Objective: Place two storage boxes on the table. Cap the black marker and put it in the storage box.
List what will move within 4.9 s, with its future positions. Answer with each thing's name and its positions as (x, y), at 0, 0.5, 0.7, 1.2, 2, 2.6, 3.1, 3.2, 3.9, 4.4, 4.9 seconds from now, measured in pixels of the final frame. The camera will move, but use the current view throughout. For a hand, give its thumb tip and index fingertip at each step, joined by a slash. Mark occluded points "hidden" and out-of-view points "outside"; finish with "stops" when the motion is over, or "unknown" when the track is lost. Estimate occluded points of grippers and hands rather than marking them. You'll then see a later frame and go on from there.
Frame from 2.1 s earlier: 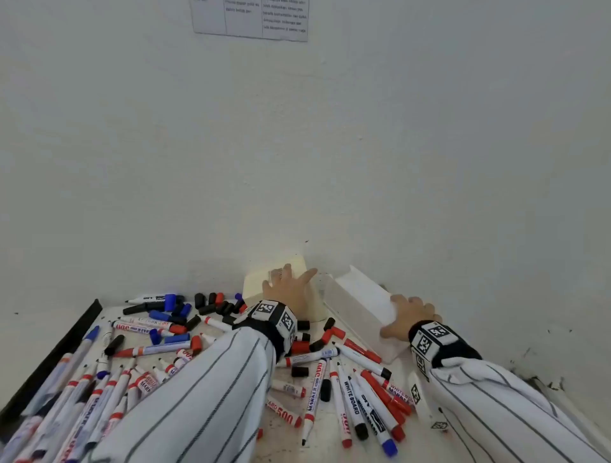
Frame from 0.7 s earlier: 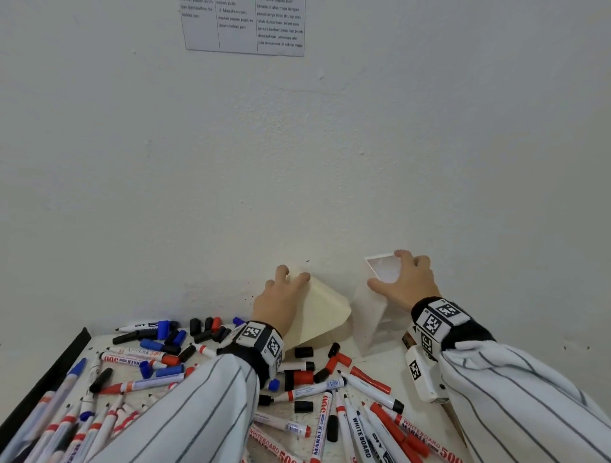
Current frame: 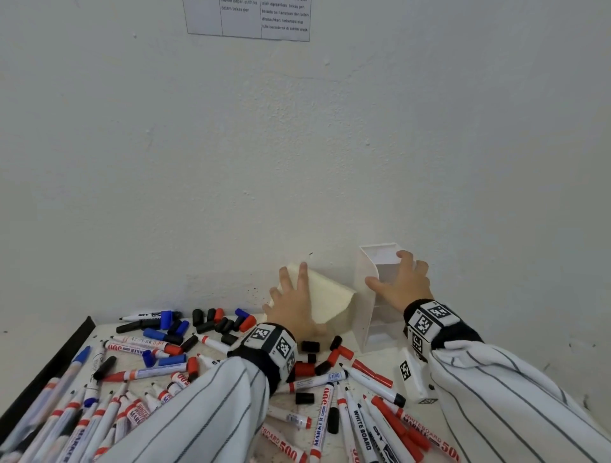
cream storage box: (320, 298) (321, 308) (320, 306) (311, 314) (318, 311) stops
white storage box: (379, 297) (380, 297) (379, 295) (381, 292) (371, 285) stops
black whiteboard marker: (302, 359) (302, 359) (302, 359) (302, 359) (302, 359) (302, 359) (302, 359) (302, 359) (294, 376) (272, 353) (264, 347)
black marker cap: hidden hidden hidden hidden hidden hidden hidden hidden (353, 346) (356, 351) (365, 332)
left hand: (328, 329)/(302, 264) (325, 301)/(289, 269) (308, 289)/(305, 285) (288, 308)/(288, 309) (297, 312)/(298, 296) (300, 319)/(297, 294) (300, 328)/(292, 304) (299, 335)/(295, 320) (295, 394)/(290, 385) (274, 319)/(279, 317) (274, 334)/(278, 309)
right hand: (368, 281)/(398, 255) (366, 280)/(398, 256) (369, 285)/(399, 257) (366, 287)/(418, 253) (358, 287)/(402, 263) (356, 286)/(400, 263) (356, 292)/(404, 263) (366, 299)/(400, 286) (351, 350)/(348, 338) (353, 355)/(353, 345) (362, 326)/(365, 329)

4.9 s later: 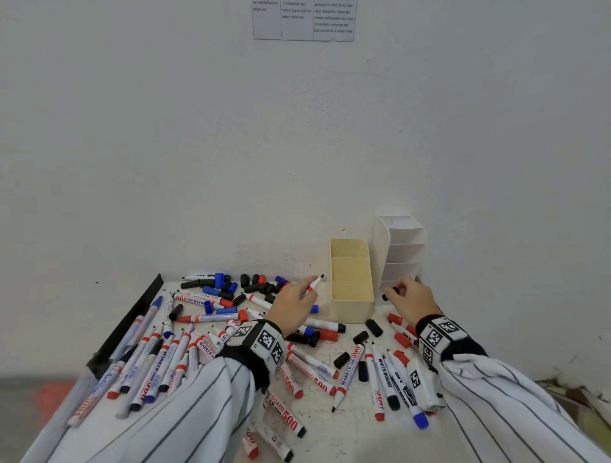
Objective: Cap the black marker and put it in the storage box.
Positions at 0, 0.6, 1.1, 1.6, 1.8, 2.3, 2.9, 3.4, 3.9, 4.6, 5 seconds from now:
black whiteboard marker: (310, 288) (324, 331) (311, 326) (281, 324) (282, 313) (324, 280) (368, 247) (362, 251) stops
black marker cap: (390, 293) (346, 320) (327, 316) (295, 316) (307, 295) (344, 265) (383, 241) (366, 245) (364, 251) stops
black whiteboard marker: hidden hidden hidden hidden hidden hidden hidden hidden (264, 322) (280, 334) (294, 337)
black marker cap: (360, 337) (360, 337) (360, 337) (360, 337) (360, 337) (360, 337) (360, 337) (360, 337) (360, 337) (355, 321) (339, 316)
left hand: (314, 288)/(317, 270) (332, 333)/(333, 326) (308, 326)/(310, 346) (283, 321)/(284, 341) (253, 314)/(257, 322) (231, 354)/(240, 349) (251, 351)/(259, 340) (255, 343)/(264, 336) (256, 317)/(258, 314) (285, 350)/(285, 344) (279, 347)/(283, 333)
right hand: (388, 289)/(391, 292) (350, 317)/(345, 314) (327, 295)/(335, 322) (293, 300)/(298, 324) (304, 284)/(307, 295) (339, 262)/(340, 259) (382, 242)/(383, 233) (372, 252)/(369, 243) (353, 321)/(348, 319) (354, 323)/(350, 320) (339, 318)/(327, 310)

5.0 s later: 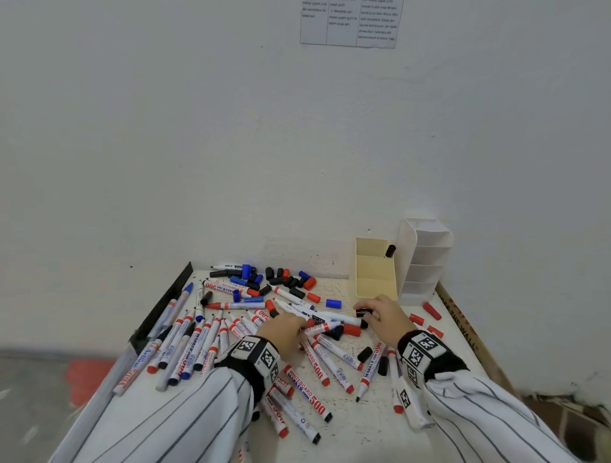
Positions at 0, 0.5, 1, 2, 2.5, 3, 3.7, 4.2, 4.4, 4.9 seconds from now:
black whiteboard marker: (320, 328) (296, 328) (281, 328) (294, 306) (384, 244) (389, 241) (380, 254) stops
black marker cap: (364, 311) (321, 319) (295, 319) (318, 286) (403, 238) (400, 225) (381, 251) stops
black whiteboard marker: hidden hidden hidden (223, 357) (231, 332) (268, 314) (272, 316) (256, 322) (247, 329) (226, 324)
left hand: (306, 337)/(309, 324) (288, 324)/(292, 324) (279, 325)/(278, 337) (229, 384)/(203, 381) (246, 324)/(231, 339) (274, 313)/(265, 308) (275, 313)/(271, 313) (258, 316)/(255, 317) (250, 320)/(245, 323) (227, 326)/(224, 325)
right hand: (365, 313)/(353, 305) (322, 313)/(319, 318) (296, 297)/(304, 324) (309, 284)/(309, 280) (403, 239)/(402, 229) (405, 226)/(401, 222) (379, 258)/(377, 251) (359, 295)/(357, 287) (312, 308)/(303, 295) (289, 319)/(284, 314)

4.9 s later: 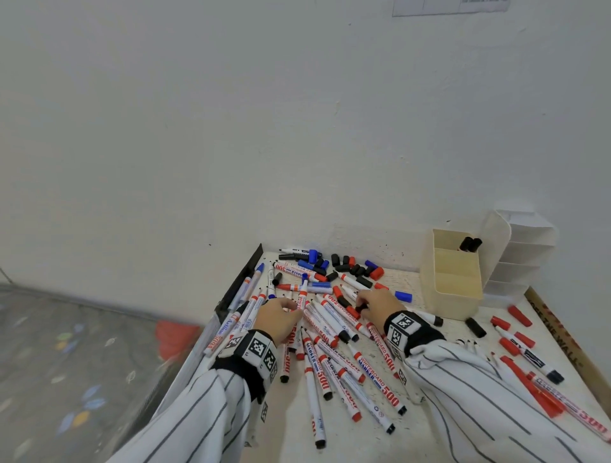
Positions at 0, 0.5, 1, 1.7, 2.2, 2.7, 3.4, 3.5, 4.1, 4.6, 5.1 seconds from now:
black whiteboard marker: (300, 305) (322, 306) (330, 318) (337, 326) (339, 324) (338, 330) (328, 309) (328, 305) (336, 316) (338, 305) (433, 271)
black marker cap: (362, 306) (366, 283) (361, 300) (368, 302) (364, 308) (348, 307) (347, 296) (345, 296) hidden hidden (450, 250)
left hand: (301, 307)/(297, 306) (316, 316)/(313, 308) (324, 327)/(321, 317) (327, 335)/(326, 324) (322, 326)/(328, 315) (333, 334)/(334, 324) (330, 314)/(327, 301) (328, 306)/(328, 298) (339, 306)/(334, 339) (306, 328)/(294, 323) (320, 377)/(308, 379)
right hand: (359, 307)/(354, 302) (363, 286)/(358, 275) (357, 300)/(354, 292) (364, 305)/(359, 295) (371, 312)/(357, 301) (357, 305)/(348, 296) (344, 276)/(342, 289) (344, 274)/(342, 287) (341, 285)/(339, 298) (360, 273)/(362, 280) (445, 249)/(454, 239)

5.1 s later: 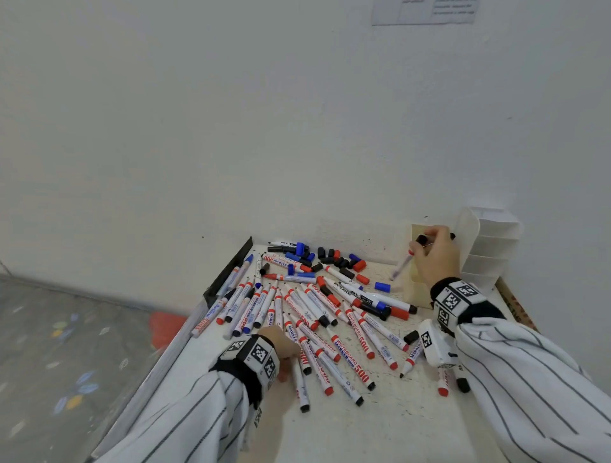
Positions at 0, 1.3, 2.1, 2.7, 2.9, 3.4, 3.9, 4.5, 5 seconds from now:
black whiteboard marker: (406, 261) (415, 238) stops
black whiteboard marker: (299, 382) (331, 308) (330, 312) (337, 315) (341, 314) (350, 305) (333, 305) (389, 272) (445, 226)
black marker cap: (411, 337) (411, 337) (403, 288) (363, 301) (363, 302) (353, 300) (342, 299) (418, 257) (468, 219)
black whiteboard marker: hidden hidden hidden hidden hidden hidden hidden (299, 347) (313, 292)
left hand: (298, 355)/(287, 357) (337, 287)/(333, 293) (332, 303)/(328, 306) (342, 310)/(343, 309) (353, 319)/(350, 310) (349, 296)/(347, 320) (330, 298)/(331, 325) (302, 336)/(293, 346) (323, 300)/(313, 301)
right hand: (416, 240)/(424, 231) (443, 259)/(435, 260) (400, 288)/(393, 281) (364, 303)/(359, 294) (359, 284)/(363, 300) (359, 275)/(364, 298) (338, 281)/(345, 299) (410, 253)/(408, 252) (466, 221)/(470, 212)

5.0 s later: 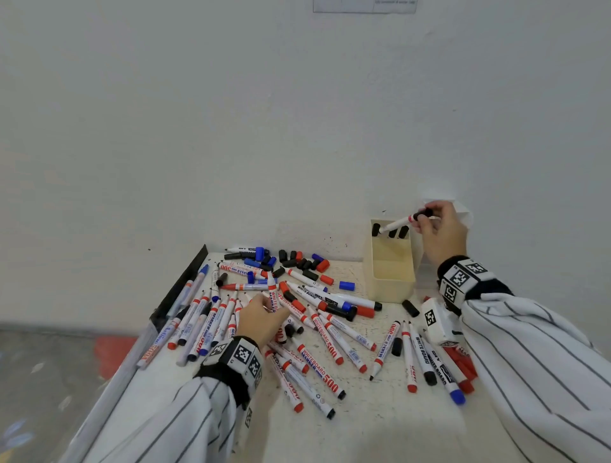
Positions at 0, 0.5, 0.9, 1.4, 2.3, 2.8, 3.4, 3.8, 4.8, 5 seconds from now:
black whiteboard marker: (402, 221) (389, 228) (374, 227) stops
black marker cap: (424, 213) (397, 216) (374, 221) stops
black whiteboard marker: (274, 302) (287, 299) (296, 306) (296, 307) (312, 307) (319, 307) (331, 296) (328, 296) (401, 223) (401, 221)
black marker cap: (396, 347) (396, 347) (396, 347) (397, 348) (354, 289) (343, 294) (351, 287) (341, 280) (419, 217) (416, 212)
left hand: (286, 309)/(275, 311) (291, 299)/(287, 296) (299, 305)/(293, 304) (300, 303)/(294, 303) (308, 312)/(310, 303) (307, 309)/(313, 303) (325, 299)/(327, 294) (324, 288)/(320, 318) (313, 337)/(294, 334) (313, 315)/(303, 329)
right hand: (422, 215)/(425, 205) (397, 218)/(395, 211) (393, 242)/(383, 237) (392, 343)/(397, 331) (351, 295)/(349, 281) (339, 295)/(340, 287) (355, 269)/(359, 292) (342, 258)/(349, 282) (419, 217)/(415, 207) (416, 212)/(412, 202)

